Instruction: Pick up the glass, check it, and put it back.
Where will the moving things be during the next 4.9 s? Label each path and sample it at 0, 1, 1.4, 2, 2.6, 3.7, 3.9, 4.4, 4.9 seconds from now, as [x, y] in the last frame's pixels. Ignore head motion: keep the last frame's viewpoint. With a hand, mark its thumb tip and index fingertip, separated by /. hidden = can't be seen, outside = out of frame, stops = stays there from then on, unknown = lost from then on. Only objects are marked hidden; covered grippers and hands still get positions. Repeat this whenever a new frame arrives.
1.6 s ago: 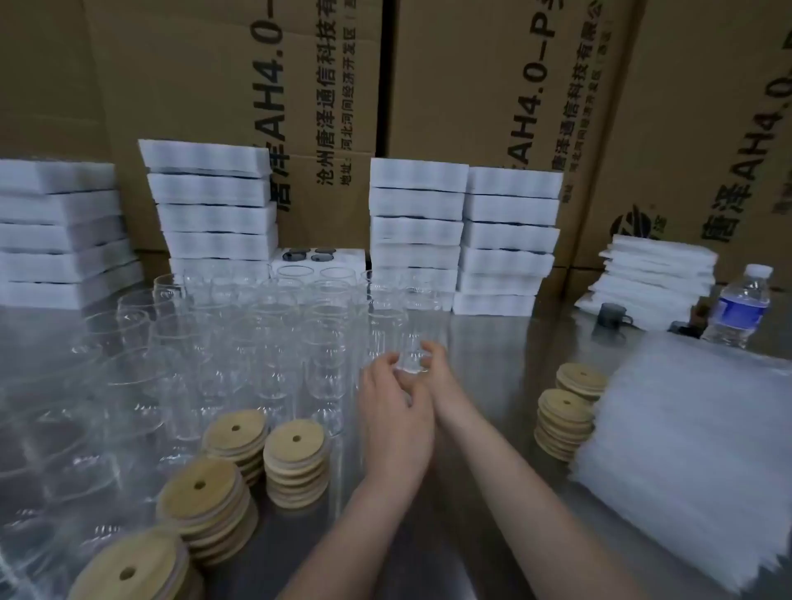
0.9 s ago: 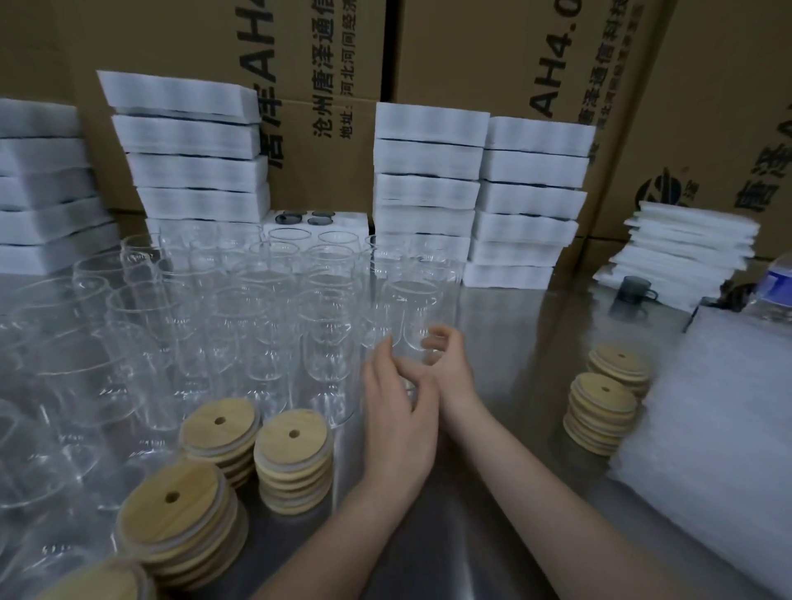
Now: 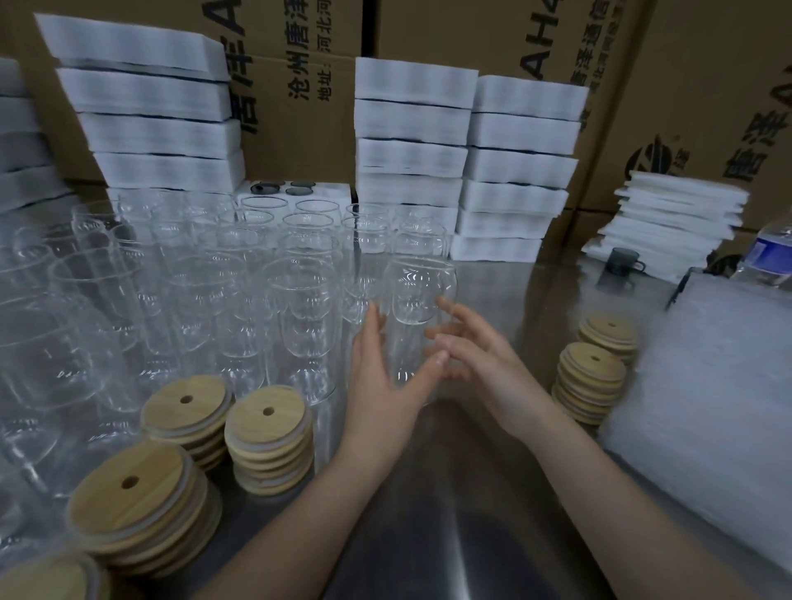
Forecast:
clear drinking glass: [415, 322] [430, 334] [420, 329] [414, 319] [419, 329] [411, 332] [424, 330] [417, 331] [433, 332]
left hand: [448, 356]/[376, 299] [430, 341]/[383, 296] [402, 328]/[388, 294] [400, 330]/[382, 294] [427, 345]/[385, 307] [428, 343]/[378, 304] [422, 341]/[381, 294] [444, 353]/[383, 301] [416, 337]/[391, 294]
right hand: [433, 341]/[429, 302] [447, 319]/[436, 297] [441, 321]/[437, 292] [439, 304]/[429, 293] [432, 318]/[421, 309] [431, 307]/[426, 307] [429, 306]/[420, 312] [451, 301]/[438, 290] [450, 299]/[432, 302]

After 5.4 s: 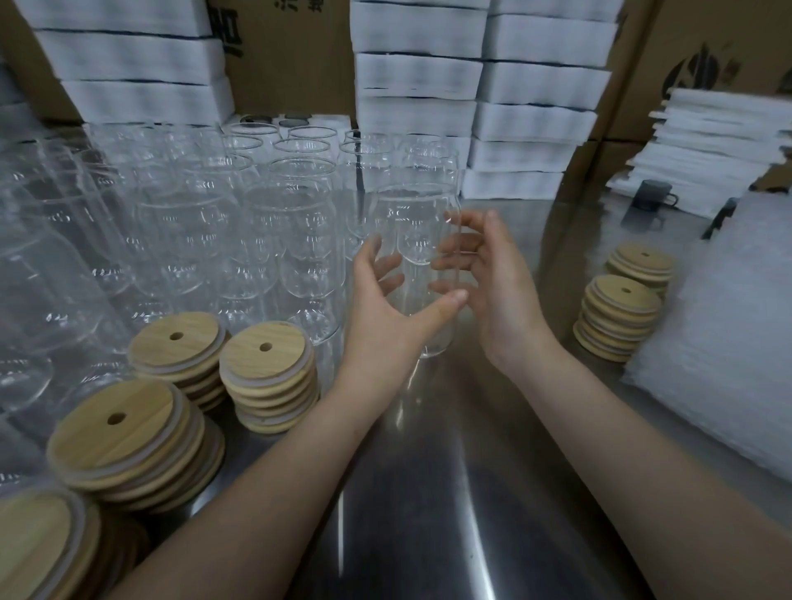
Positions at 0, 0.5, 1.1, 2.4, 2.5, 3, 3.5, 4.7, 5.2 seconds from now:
clear drinking glass: [417, 270] [436, 256] [437, 273] [475, 275] [464, 271] [441, 272] [417, 278] [408, 282] [418, 275]
left hand: [465, 296]/[384, 233] [467, 313]/[400, 221] [442, 326]/[416, 225] [487, 339]/[440, 226] [493, 334]/[435, 220] [412, 240]/[446, 265] [363, 243]/[450, 280] [359, 244]/[439, 288] [364, 254]/[460, 274]
right hand: [480, 210]/[442, 221] [487, 200]/[452, 196] [471, 211]/[471, 218] [514, 193]/[502, 221] [528, 187]/[502, 214] [486, 230]/[476, 211] [393, 350]/[389, 236] [436, 322]/[400, 240] [401, 336]/[410, 240]

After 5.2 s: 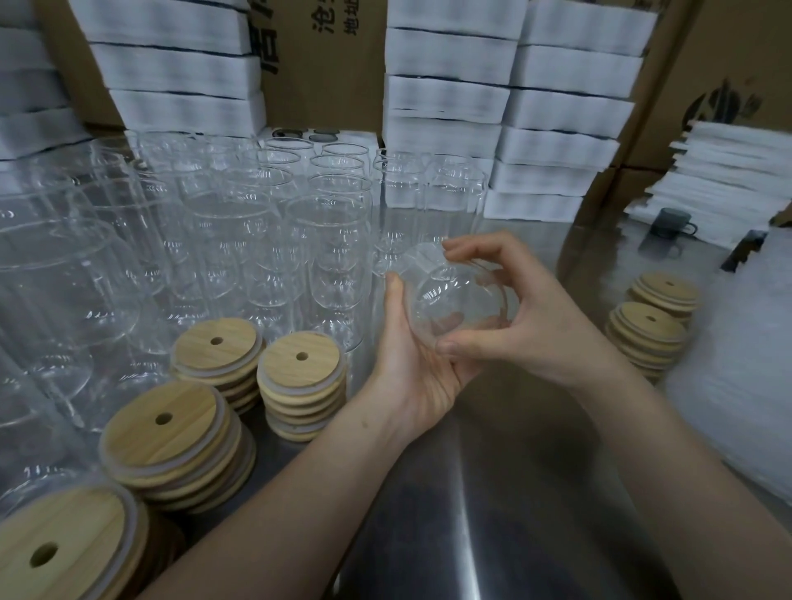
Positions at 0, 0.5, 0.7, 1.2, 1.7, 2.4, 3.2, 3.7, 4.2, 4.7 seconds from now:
clear drinking glass: [452, 294] [461, 300] [468, 293] [487, 295] [507, 303] [505, 299] [496, 302] [497, 316] [511, 324] [476, 300]
left hand: [398, 271]/[490, 294] [414, 271]/[489, 305] [466, 258]/[474, 285] [529, 338]/[459, 253] [534, 318]/[486, 250] [537, 310]/[469, 252] [454, 261]/[452, 247] [536, 325]/[480, 264] [522, 326]/[479, 256] [460, 257]/[437, 231]
right hand: [437, 353]/[449, 260] [499, 244]/[473, 260] [514, 236]/[502, 228] [549, 224]/[495, 220] [570, 211]/[494, 233] [573, 212]/[511, 216] [572, 220]/[496, 238] [568, 221]/[500, 234] [540, 233]/[502, 249] [515, 221]/[479, 208]

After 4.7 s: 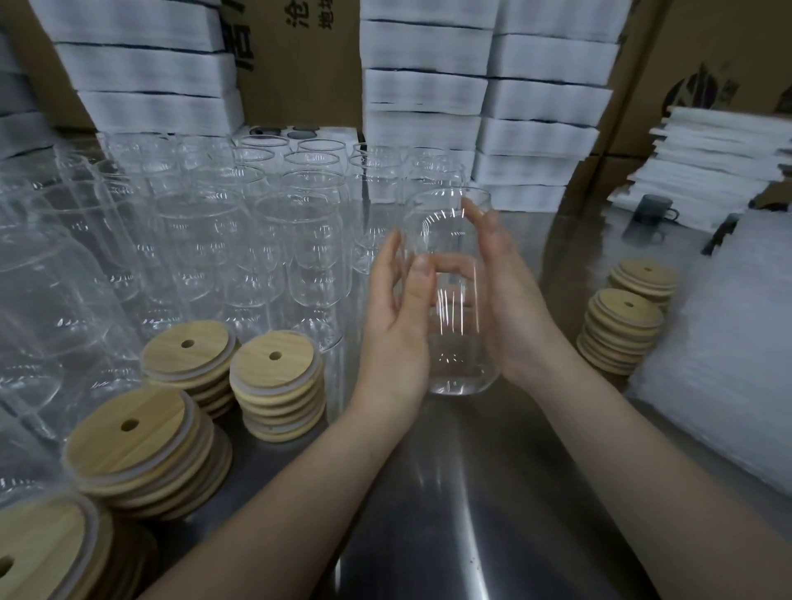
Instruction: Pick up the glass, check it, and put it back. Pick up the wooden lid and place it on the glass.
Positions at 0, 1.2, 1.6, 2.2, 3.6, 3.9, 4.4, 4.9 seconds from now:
clear drinking glass: [450, 292] [437, 299] [419, 289] [411, 288] [402, 285] stops
round wooden lid: [627, 307] [627, 307] [627, 307] [624, 306] [507, 307] [498, 315] [496, 317] [488, 315]
left hand: [429, 248]/[409, 224] [442, 250]/[431, 242] [457, 279]/[391, 229] [457, 283]/[377, 225] [516, 335]/[484, 256] [534, 351]/[482, 255] [525, 353]/[487, 266] [523, 350]/[487, 272]
right hand: [481, 210]/[451, 199] [459, 225]/[442, 207] [535, 264]/[548, 251] [578, 318]/[580, 281] [476, 273]/[469, 284] [481, 340]/[460, 293] [480, 285]/[469, 291] [484, 336]/[461, 291]

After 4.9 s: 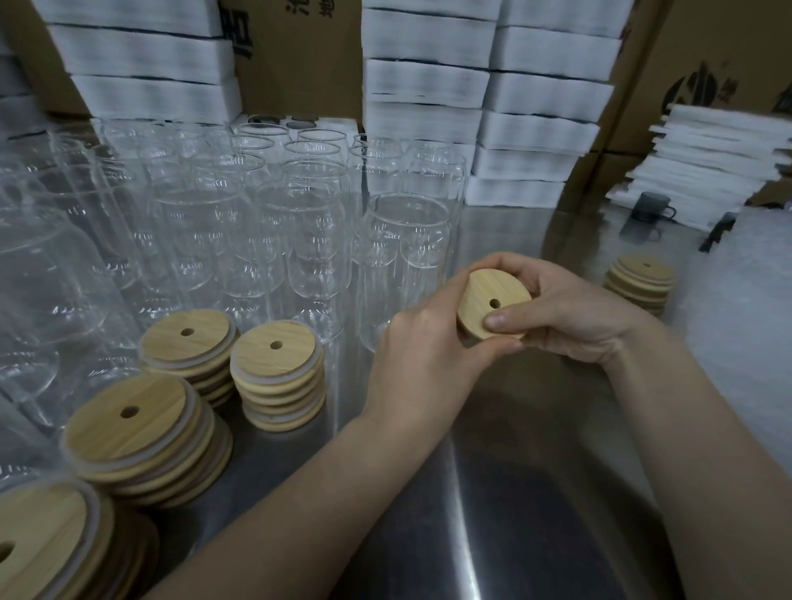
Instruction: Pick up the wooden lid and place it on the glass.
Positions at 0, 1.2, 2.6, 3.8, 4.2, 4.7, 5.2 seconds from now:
clear drinking glass: [402, 275] [402, 275] [418, 267] [457, 271] [440, 270] [434, 271] [427, 272]
round wooden lid: [494, 304] [499, 297] [518, 236] [501, 226] [462, 211] [452, 209] [440, 207]
left hand: [525, 342]/[490, 264] [458, 275]/[512, 322] [460, 306]/[373, 245] [467, 326]/[425, 225] [467, 315]/[395, 243] unknown
right hand: [486, 327]/[464, 283] [480, 297]/[464, 265] [536, 194]/[509, 180] [509, 209]/[479, 186] [557, 201]/[539, 175] unknown

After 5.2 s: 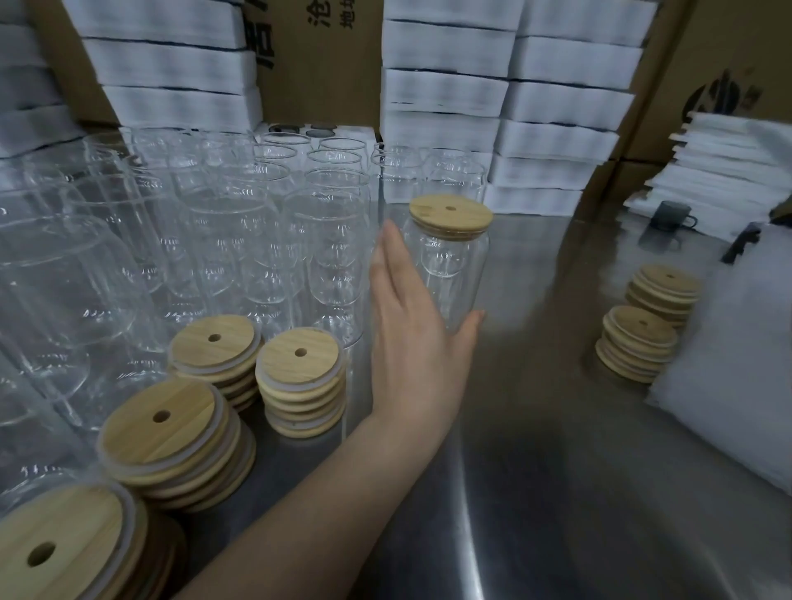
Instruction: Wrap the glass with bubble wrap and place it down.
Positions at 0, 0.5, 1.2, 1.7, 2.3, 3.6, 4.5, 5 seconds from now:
clear drinking glass: [449, 282] [442, 284] [442, 284] [442, 284] [442, 284] [556, 200] [589, 240] [572, 239]
round wooden lid: [464, 217] [452, 215] [452, 215] [452, 215] [452, 215] [671, 133] [681, 156] [671, 192]
bubble wrap pouch: hidden [532, 300] [508, 319] [508, 324] [515, 319] [534, 343] [521, 335] [513, 326]

